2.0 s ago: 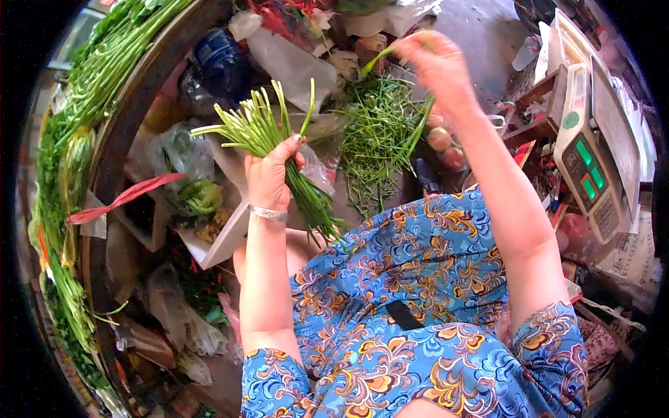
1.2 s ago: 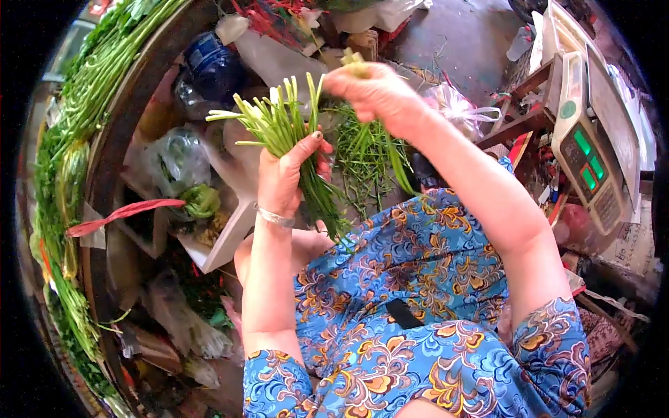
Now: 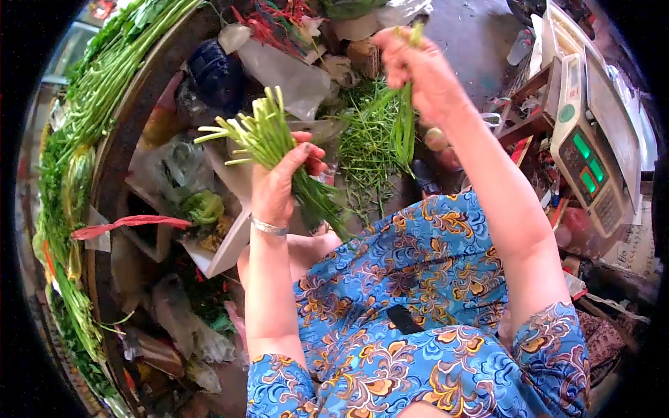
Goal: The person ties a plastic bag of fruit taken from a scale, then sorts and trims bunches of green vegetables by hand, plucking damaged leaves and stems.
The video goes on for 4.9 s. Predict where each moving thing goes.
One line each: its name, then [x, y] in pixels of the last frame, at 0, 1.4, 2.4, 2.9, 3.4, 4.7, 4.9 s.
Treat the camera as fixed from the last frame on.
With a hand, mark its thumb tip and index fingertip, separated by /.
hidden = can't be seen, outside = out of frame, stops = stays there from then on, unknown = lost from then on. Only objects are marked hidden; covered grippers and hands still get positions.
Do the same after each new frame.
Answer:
bunch of green chives with splayed stems: [282, 155] [299, 156] [289, 163] [294, 162] [279, 163] [284, 165] [304, 159]
bunch of green chives with aligned stems: [407, 92] [391, 97] [386, 112] [380, 129] [446, 62] [428, 79] [380, 129]
left hand: [305, 146]/[307, 136] [325, 155]/[323, 150] [306, 148]/[310, 144] [314, 151]/[316, 143] [301, 153]/[303, 145] [308, 146]/[313, 144] [331, 148]/[337, 145]
right hand: [388, 39]/[377, 44] [349, 100]/[346, 80] [354, 118]/[347, 106] [329, 111]/[331, 112] [468, 19]/[458, 23] [426, 20]/[413, 25] [333, 96]/[330, 94]

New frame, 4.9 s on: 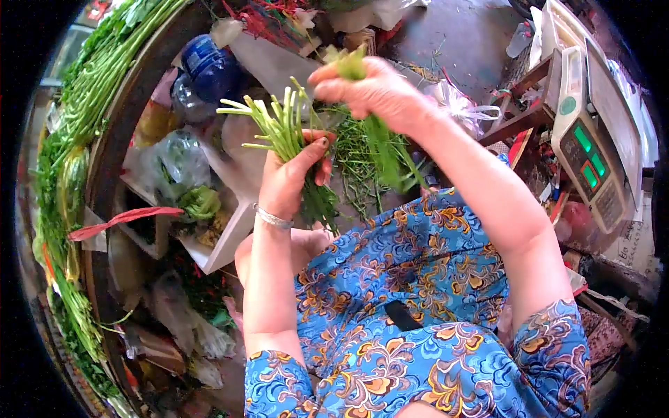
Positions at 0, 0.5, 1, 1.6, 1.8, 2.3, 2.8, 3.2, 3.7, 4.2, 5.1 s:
bunch of green chives with splayed stems: [296, 153] [286, 154] [258, 162] [295, 150] [300, 151] [288, 152] [257, 166] [261, 160] [304, 152] [285, 156] [296, 152]
bunch of green chives with aligned stems: [373, 120] [390, 85] [435, 59] [354, 136] [362, 123] [375, 117] [426, 58] [422, 48] [348, 137] [395, 80] [350, 133]
left hand: [324, 142]/[330, 138] [312, 137]/[317, 130] [281, 147]/[283, 137] [325, 140]/[326, 135] [328, 141]/[328, 135] [315, 137]/[315, 130] [271, 144]/[272, 139] [274, 137]/[277, 133] [334, 144]/[334, 138] [307, 140]/[309, 135] [322, 135]/[329, 135]
right hand: [323, 87]/[321, 86] [365, 36]/[361, 53] [456, 10]/[449, 12] [303, 113]/[312, 121] [317, 98]/[325, 102] [336, 73]/[334, 79] [444, 8]/[432, 15] [431, 6]/[419, 15] [304, 113]/[306, 111] [375, 37]/[374, 44] [311, 107]/[311, 105]

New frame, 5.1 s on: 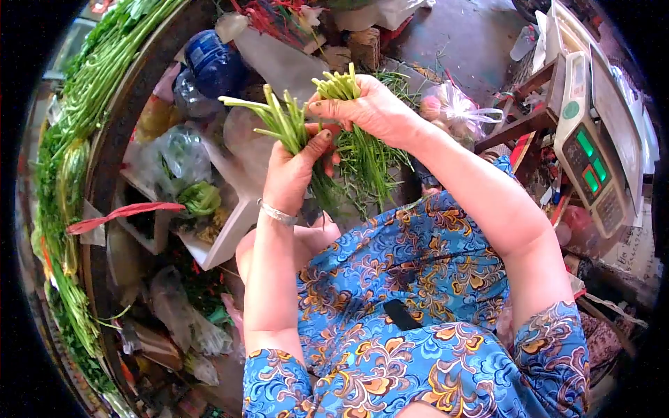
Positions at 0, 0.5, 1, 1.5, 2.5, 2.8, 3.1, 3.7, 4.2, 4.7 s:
bunch of green chives with splayed stems: [300, 148] [294, 152] [300, 153] [288, 158] [265, 162] [289, 154] [303, 148] [306, 149] [312, 156] [336, 169]
bunch of green chives with aligned stems: [355, 131] [393, 95] [373, 121] [407, 91] [443, 48] [388, 100] [364, 114] [363, 139] [361, 122] [378, 116]
left hand: [327, 132]/[333, 132] [318, 134]/[326, 129] [323, 134]/[331, 132] [303, 134]/[316, 132] [280, 142]/[284, 135] [311, 135]/[322, 131] [332, 137]/[338, 140] [333, 142]/[338, 138] [338, 139]/[352, 147] [362, 161]/[378, 173]
right hand: [317, 103]/[317, 101] [367, 57]/[361, 59] [334, 94]/[333, 93] [368, 53]/[369, 48] [477, 8]/[464, 9] [355, 68]/[354, 65] [333, 80]/[335, 82] [314, 132]/[312, 125] [322, 100]/[324, 105] [340, 97]/[332, 105]

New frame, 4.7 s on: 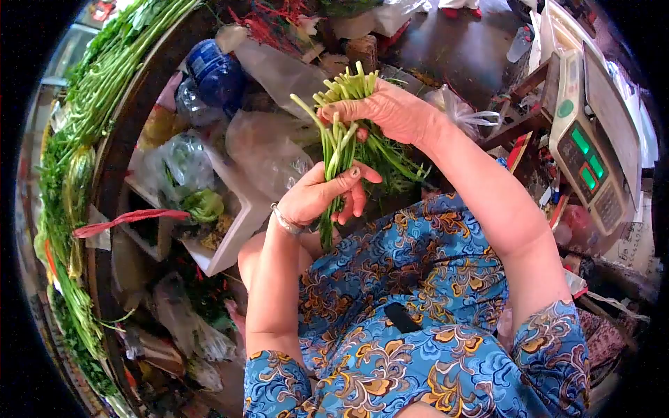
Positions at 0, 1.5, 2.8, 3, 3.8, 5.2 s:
bunch of green chives with splayed stems: [331, 176] [303, 160] [280, 161] [236, 176] [317, 160] [328, 146]
bunch of green chives with aligned stems: [368, 123] [363, 124] [408, 86] [426, 74] [369, 111] [469, 70]
left hand: [356, 167]/[373, 179] [320, 142]/[332, 141] [290, 149]/[301, 150] [240, 153]/[249, 151] [335, 139]/[349, 147] [334, 130]/[342, 145]
right hand: [331, 107]/[324, 114] [330, 99]/[335, 106] [404, 35]/[402, 39] [435, 25]/[436, 28] [338, 87]/[339, 84] [461, 14]/[461, 17]

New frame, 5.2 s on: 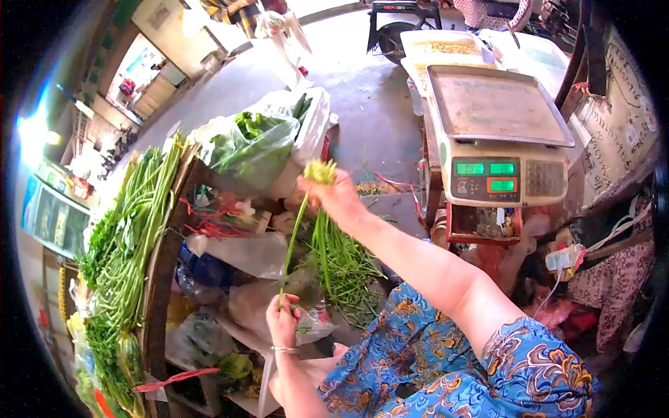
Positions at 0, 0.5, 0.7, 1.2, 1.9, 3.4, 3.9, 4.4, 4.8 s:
bunch of green chives with splayed stems: [283, 305] [259, 316] [256, 313] [253, 316] hidden hidden hidden hidden hidden
bunch of green chives with aligned stems: [326, 217] [321, 220] [316, 258] [311, 299] [310, 282] [302, 274] [303, 278] [302, 277] [320, 232]
left hand: [281, 294]/[293, 300] [233, 298]/[246, 293] [229, 298]/[242, 290] [228, 300]/[240, 293] [260, 298]/[259, 291] [280, 289]/[285, 284] [294, 290]/[290, 283] [286, 289]/[288, 288] [271, 295]/[270, 289]
right hand: [297, 183]/[300, 182] [299, 213]/[301, 211] [289, 257]/[291, 252] [289, 309]/[285, 308] [288, 290]/[291, 286] [279, 271]/[287, 270] [279, 270]/[285, 268] [279, 267]/[283, 265] [301, 203]/[303, 203]

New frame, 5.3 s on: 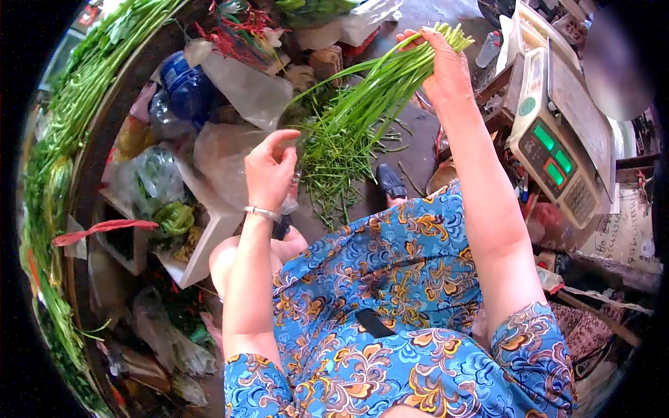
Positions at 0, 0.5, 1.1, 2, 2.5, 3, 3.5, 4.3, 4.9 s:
bunch of green chives with aligned stems: [401, 73] [407, 70] [360, 101] [311, 142] [310, 144] [271, 149] [316, 117] [289, 134] [309, 199]
bundle of trimmed green chives: hidden hidden [228, 294] [274, 280] [279, 277] [223, 231] [288, 123] [282, 132] [302, 198]
left hand: [293, 146]/[295, 134] [294, 154]/[291, 126] [200, 233]/[195, 214] [281, 273]/[254, 268] [275, 270]/[263, 269] [229, 231]/[223, 222] [327, 138]/[313, 109] [308, 131]/[303, 119] [330, 204]/[332, 189]
right hand: [425, 29]/[421, 29] [432, 28]/[426, 28] [348, 59]/[350, 59] [292, 96]/[301, 104] [294, 104]/[299, 108] [252, 126]/[257, 120] [298, 83]/[291, 76] [335, 105]/[328, 44] [332, 172]/[313, 161]

